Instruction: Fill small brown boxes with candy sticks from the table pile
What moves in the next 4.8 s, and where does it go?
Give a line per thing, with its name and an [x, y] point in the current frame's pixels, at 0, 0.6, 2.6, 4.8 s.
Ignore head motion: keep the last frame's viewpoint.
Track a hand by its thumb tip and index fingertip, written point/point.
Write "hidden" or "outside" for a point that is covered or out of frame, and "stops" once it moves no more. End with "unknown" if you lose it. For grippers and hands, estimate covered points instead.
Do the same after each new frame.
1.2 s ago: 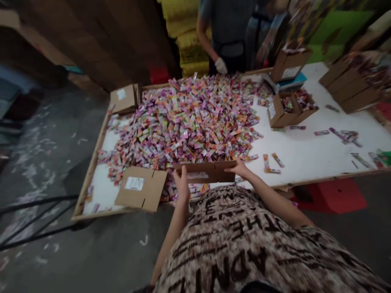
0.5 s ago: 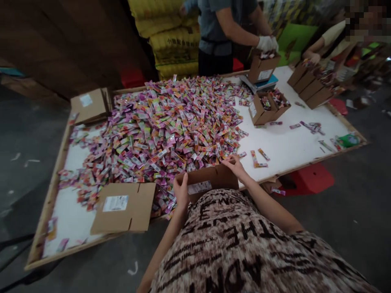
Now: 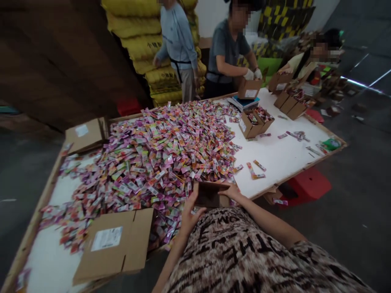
small brown cardboard box with white label: [212, 195] [208, 198] [209, 188] [216, 180]
left hand: [204, 206]/[199, 193] [204, 200]/[194, 195] [209, 192]/[205, 195] unknown
right hand: [216, 192]/[217, 186] [217, 200]/[217, 200] [215, 157]/[216, 156] [218, 171]/[211, 170]

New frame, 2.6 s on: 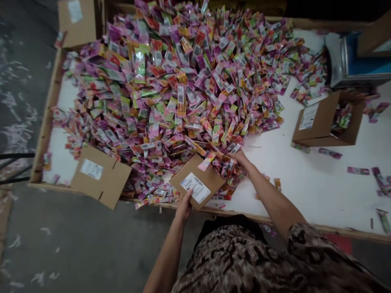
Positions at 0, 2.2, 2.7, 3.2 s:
small brown cardboard box with white label: [197, 181] [202, 194] [205, 200] [193, 198]
right hand: [225, 150]/[229, 147] [211, 185]/[203, 177] [201, 188]/[198, 167] [202, 202]/[197, 197]

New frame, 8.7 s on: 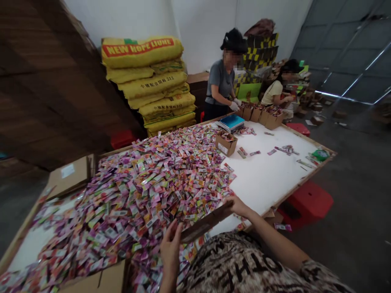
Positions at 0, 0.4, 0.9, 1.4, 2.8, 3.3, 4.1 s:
small brown cardboard box with white label: [205, 224] [204, 232] [208, 235] [199, 244] [186, 198] [189, 173] [183, 217]
left hand: [177, 226]/[172, 222] [188, 230]/[186, 228] [209, 250]/[207, 233] [202, 234]/[196, 225] [181, 267]/[175, 272] [201, 234]/[198, 239] [186, 220]/[186, 219]
right hand: [223, 213]/[225, 208] [218, 210]/[219, 197] [223, 219]/[220, 211] [217, 237]/[215, 231] [234, 171]/[236, 172] [208, 191]/[207, 190] [206, 210]/[198, 203]

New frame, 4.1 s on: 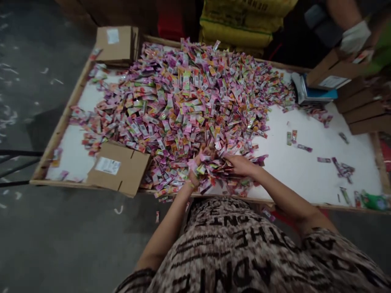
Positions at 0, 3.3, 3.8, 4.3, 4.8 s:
small brown cardboard box with white label: [214, 173] hidden [337, 74] stops
small brown cardboard box with white label: [118, 168] [118, 168] [166, 174] [223, 171] [229, 177]
right hand: [226, 170]/[223, 158] [171, 157]/[174, 154] [202, 175]/[204, 169] [254, 176]/[257, 172] [238, 184]/[240, 175]

